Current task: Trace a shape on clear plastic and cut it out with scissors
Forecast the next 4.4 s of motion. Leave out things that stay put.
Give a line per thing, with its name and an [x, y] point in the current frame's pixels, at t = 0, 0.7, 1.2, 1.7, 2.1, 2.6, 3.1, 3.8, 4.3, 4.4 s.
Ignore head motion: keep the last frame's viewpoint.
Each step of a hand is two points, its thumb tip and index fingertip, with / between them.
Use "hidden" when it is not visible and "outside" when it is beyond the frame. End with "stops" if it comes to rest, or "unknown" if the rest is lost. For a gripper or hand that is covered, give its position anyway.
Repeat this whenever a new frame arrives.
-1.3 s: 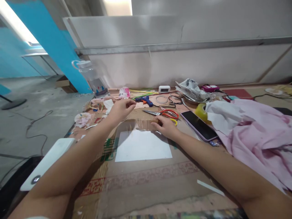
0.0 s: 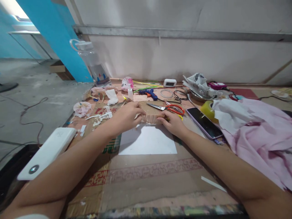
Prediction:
wooden toothpick: hidden hidden [131, 109] [130, 115] [130, 119] [129, 122] [129, 125] stops
left hand: [142, 115]/[145, 115] [146, 113]/[144, 114] [133, 100]/[131, 103] [132, 108]/[130, 110] [131, 110]/[129, 113] [131, 115]/[129, 117] [133, 119]/[128, 122] stops

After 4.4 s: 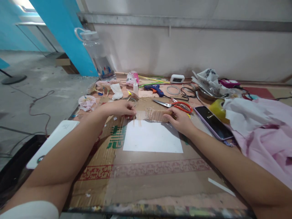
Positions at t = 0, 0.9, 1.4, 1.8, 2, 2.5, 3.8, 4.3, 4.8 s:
left hand: [137, 116]/[131, 118] [138, 115]/[133, 117] [138, 114]/[134, 115] [139, 105]/[136, 107] [144, 105]/[143, 108] [148, 111]/[150, 112] [151, 114]/[153, 114] [150, 112]/[151, 113] [150, 111]/[150, 112]

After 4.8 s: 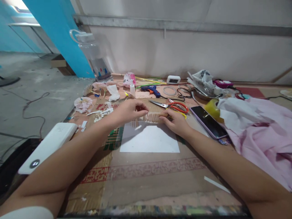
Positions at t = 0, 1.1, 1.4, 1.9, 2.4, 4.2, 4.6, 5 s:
curved toothpick fence piece: [152, 118] [154, 111] [154, 110] [186, 93] [175, 88] hidden [170, 89] [168, 89]
wooden toothpick: hidden [142, 105] [142, 104] [136, 110] stops
left hand: [147, 112]/[147, 113] [144, 97]/[140, 98] [145, 97]/[140, 98] [139, 101]/[136, 102] [140, 101]/[136, 103] stops
right hand: [160, 117]/[160, 117] [164, 113]/[164, 113] [166, 111]/[166, 112] [196, 94]/[192, 95] [181, 91]/[180, 89] unknown

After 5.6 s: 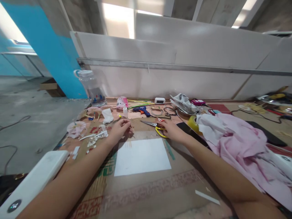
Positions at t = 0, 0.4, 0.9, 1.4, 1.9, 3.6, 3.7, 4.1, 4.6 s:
coiled wire ring: [122, 119] [122, 119] [122, 119] [122, 119] [122, 119] [122, 119] [122, 119] [123, 125] [134, 125]
wooden toothpick: [133, 134] [137, 137] [136, 141] [136, 142] hidden hidden hidden hidden hidden
left hand: [133, 122]/[130, 123] [138, 127]/[134, 129] [135, 128]/[132, 130] [135, 128]/[132, 130] [145, 137]/[144, 138] unknown
right hand: [165, 131]/[156, 123] [164, 130]/[158, 126] [170, 112]/[167, 107] [166, 112]/[167, 110] [170, 121]/[169, 120] [140, 136]/[141, 139] [141, 136]/[141, 139] [143, 133]/[143, 137] [135, 146]/[128, 142]

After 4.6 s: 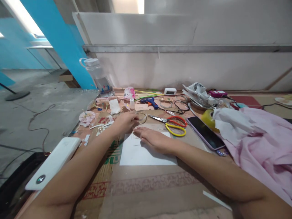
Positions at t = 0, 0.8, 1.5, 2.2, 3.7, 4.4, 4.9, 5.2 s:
left hand: [137, 121]/[138, 121] [141, 127]/[141, 128] [152, 137]/[151, 134] [153, 134]/[153, 134] [153, 132]/[153, 134] [154, 134]/[153, 135] [147, 135]/[150, 138] [146, 140]/[146, 143]
right hand: [141, 138]/[133, 134] [152, 146]/[144, 147] [156, 133]/[156, 135] [158, 132]/[158, 133] [157, 129]/[154, 130] [156, 133]/[155, 133] stops

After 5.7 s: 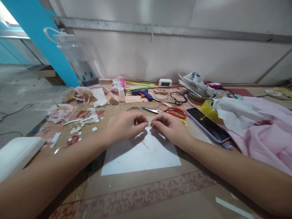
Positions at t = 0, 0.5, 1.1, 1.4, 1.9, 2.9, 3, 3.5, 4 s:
left hand: [145, 124]/[146, 126] [149, 129]/[149, 132] [152, 127]/[151, 123] [152, 125]/[152, 126] [152, 126]/[153, 128] [149, 124]/[149, 125] [150, 122]/[151, 122] [148, 119]/[149, 123] [147, 117]/[147, 122]
right hand: [153, 123]/[152, 124] [152, 124]/[150, 125] [152, 125]/[149, 127] [151, 127]/[149, 129] [151, 127]/[153, 133] [153, 122]/[153, 127] [152, 123]/[152, 128] [152, 124]/[150, 127] [172, 118]/[161, 111]

